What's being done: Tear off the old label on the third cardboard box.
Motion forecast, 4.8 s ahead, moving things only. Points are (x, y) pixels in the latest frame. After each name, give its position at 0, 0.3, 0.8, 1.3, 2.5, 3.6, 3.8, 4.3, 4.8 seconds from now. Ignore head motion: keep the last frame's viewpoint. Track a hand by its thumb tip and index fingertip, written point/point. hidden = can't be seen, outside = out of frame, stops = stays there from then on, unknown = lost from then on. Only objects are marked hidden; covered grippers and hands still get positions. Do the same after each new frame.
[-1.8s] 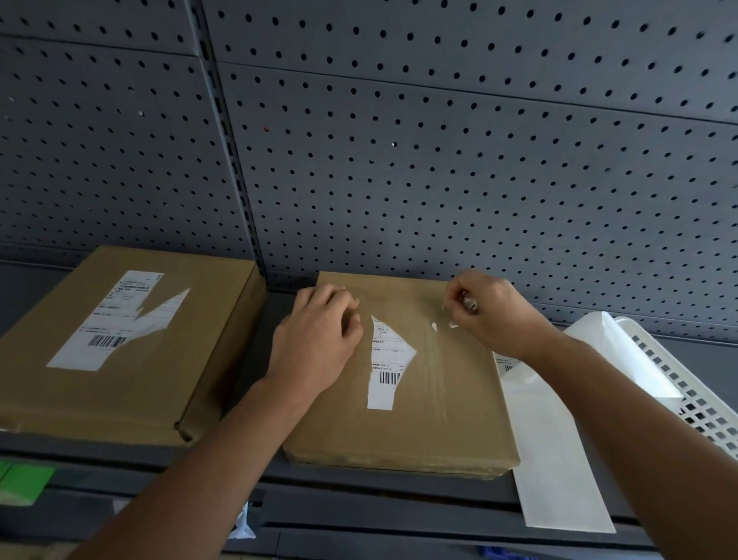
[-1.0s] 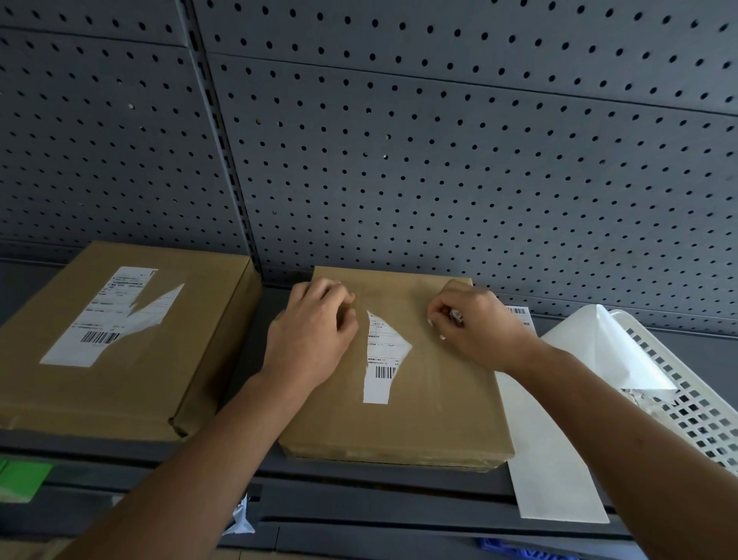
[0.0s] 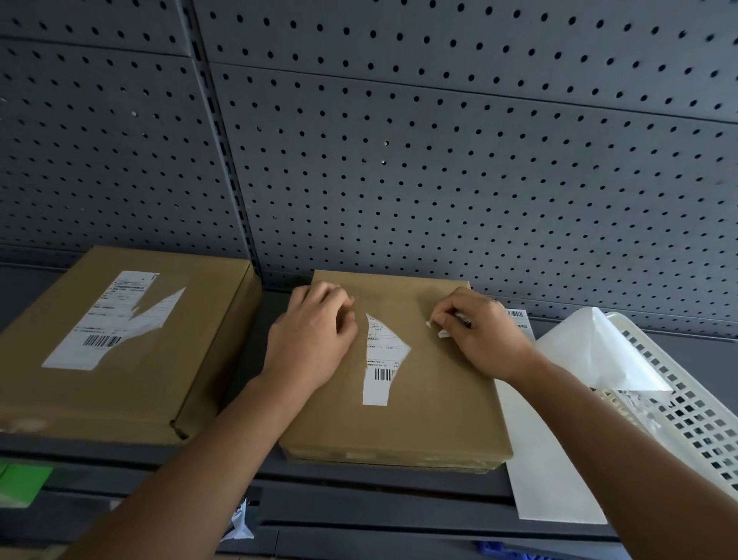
crumpled label scrap with tape: (453, 324) (453, 326) (458, 319) (448, 324) (452, 329) (450, 336) (450, 333) (454, 338) (451, 342)

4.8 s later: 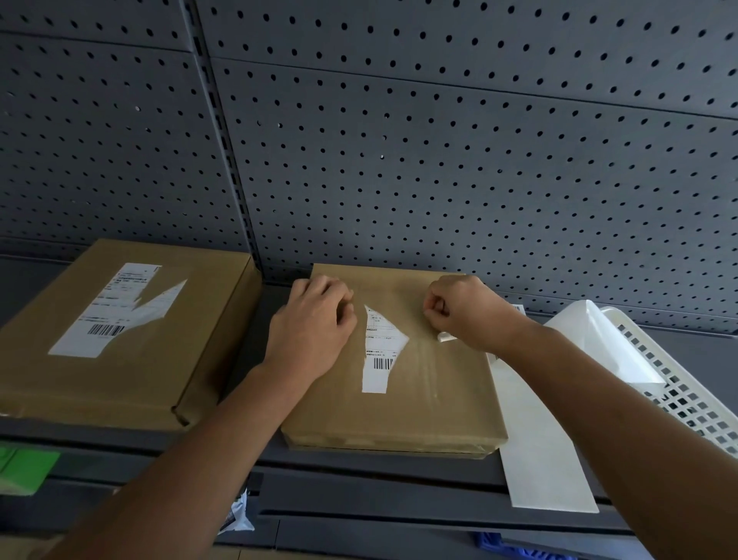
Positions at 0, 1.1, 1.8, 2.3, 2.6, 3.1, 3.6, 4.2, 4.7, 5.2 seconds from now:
crumpled label scrap with tape: (445, 333) (556, 344) (393, 559) stops
left hand: (349, 303)/(347, 297) (346, 301)/(343, 289) (414, 302)/(420, 299) (409, 300)/(417, 302) (377, 290)/(381, 288) (347, 302)/(351, 297) (341, 304)/(342, 300) (342, 305)/(341, 302) (341, 303)/(341, 300) (338, 300)/(339, 302)
right hand: (434, 308)/(432, 315) (563, 312)/(550, 319) (675, 370)/(662, 368) (522, 462)/(534, 458) (520, 366)/(525, 369) (399, 300)/(384, 308) (378, 293)/(363, 302) (380, 297)/(366, 307) (369, 324)/(366, 309) (380, 390)/(382, 375)

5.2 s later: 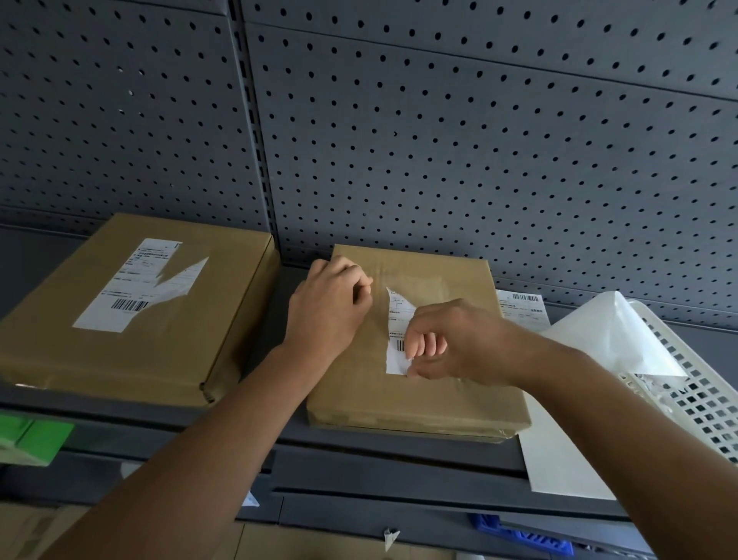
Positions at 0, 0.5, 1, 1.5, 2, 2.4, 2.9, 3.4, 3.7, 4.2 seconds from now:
white barcode label strip: (397, 338) (397, 338) (397, 338) (397, 338) (394, 337) (395, 337) (398, 332) (402, 312) (415, 283) (437, 243)
right hand: (409, 374)/(410, 359) (412, 362)/(416, 360) (412, 372)/(411, 367) (414, 371)/(408, 367) (411, 369)/(415, 371) (407, 360)/(406, 355) (410, 342)/(411, 346) (421, 293)/(420, 300) (442, 261)/(440, 269) (472, 239)/(440, 235)

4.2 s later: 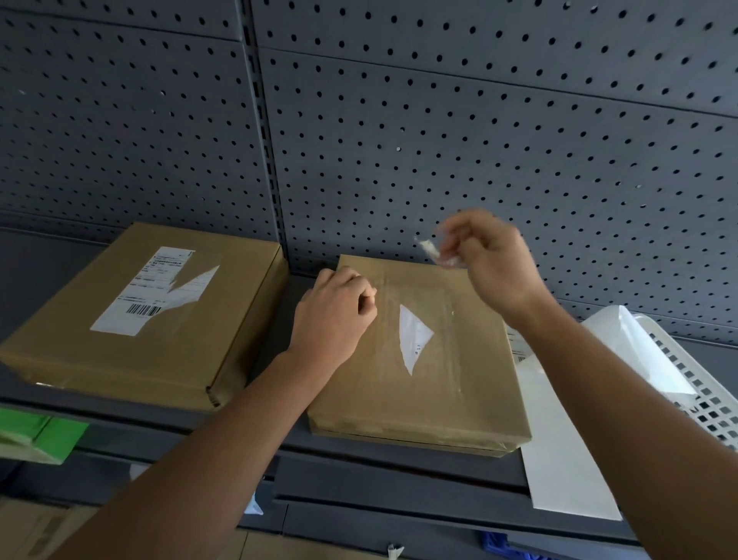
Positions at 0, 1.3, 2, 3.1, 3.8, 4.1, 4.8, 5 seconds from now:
white barcode label strip: (439, 253) (428, 302) stops
right hand: (472, 250)/(441, 246) (413, 300)/(404, 306) (411, 295)/(403, 302) (415, 297)/(404, 305) stops

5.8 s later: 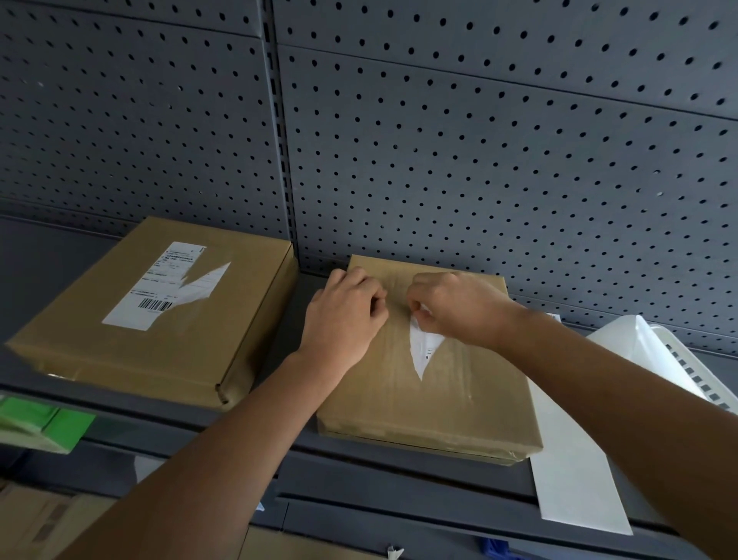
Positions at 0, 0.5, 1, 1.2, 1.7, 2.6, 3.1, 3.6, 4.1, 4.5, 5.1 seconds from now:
white barcode label strip: (438, 306) (436, 305) (420, 306) (425, 307) (428, 304) (433, 306) (456, 328) (477, 332) (496, 330) (512, 329) outside
left hand: (381, 298)/(379, 295) (380, 299)/(377, 297) (379, 298)/(376, 299) (380, 297)/(377, 297) (381, 297)/(378, 297) (380, 298)/(378, 297) (379, 299)/(377, 298) (380, 299)/(376, 297) (379, 299)/(377, 299) (373, 298)/(370, 300) (448, 305)/(450, 301)
right hand: (419, 306)/(419, 309) (425, 308)/(421, 311) (420, 317)/(419, 315) (423, 320)/(422, 318) (419, 308)/(417, 310) (421, 310)/(419, 312) (439, 335)/(440, 336) (453, 339)/(447, 325) (447, 352)/(442, 356) (523, 313)/(505, 334) outside

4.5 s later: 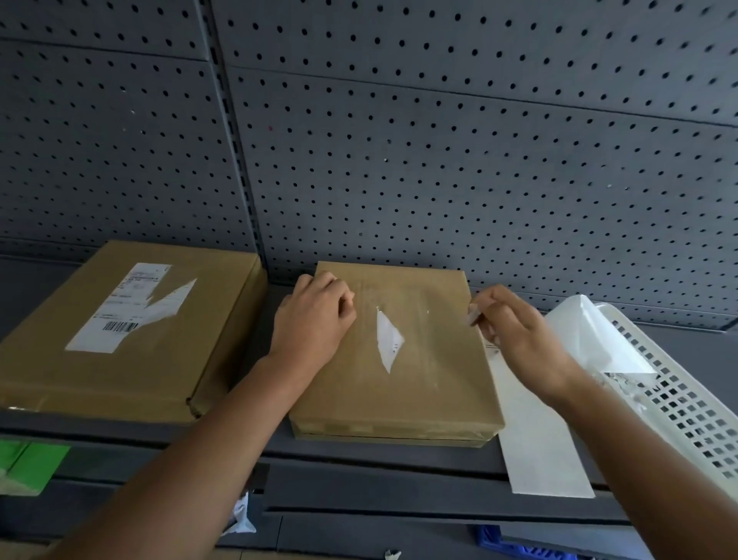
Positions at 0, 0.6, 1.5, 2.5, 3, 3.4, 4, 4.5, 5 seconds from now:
white barcode label strip: (474, 316) (710, 341) hidden hidden hidden hidden hidden hidden hidden
left hand: (346, 299)/(343, 301) (417, 300)/(419, 296) (407, 300)/(415, 301) (385, 293)/(393, 288) (370, 304)/(376, 300) (366, 308)/(373, 302) stops
right hand: (483, 301)/(468, 321) (703, 343)/(708, 339) (634, 397)/(622, 391) (591, 324)/(588, 327) (403, 367)/(406, 362) (398, 365)/(401, 364) (397, 369)/(397, 366) (402, 360)/(403, 358) (404, 360)/(401, 359)

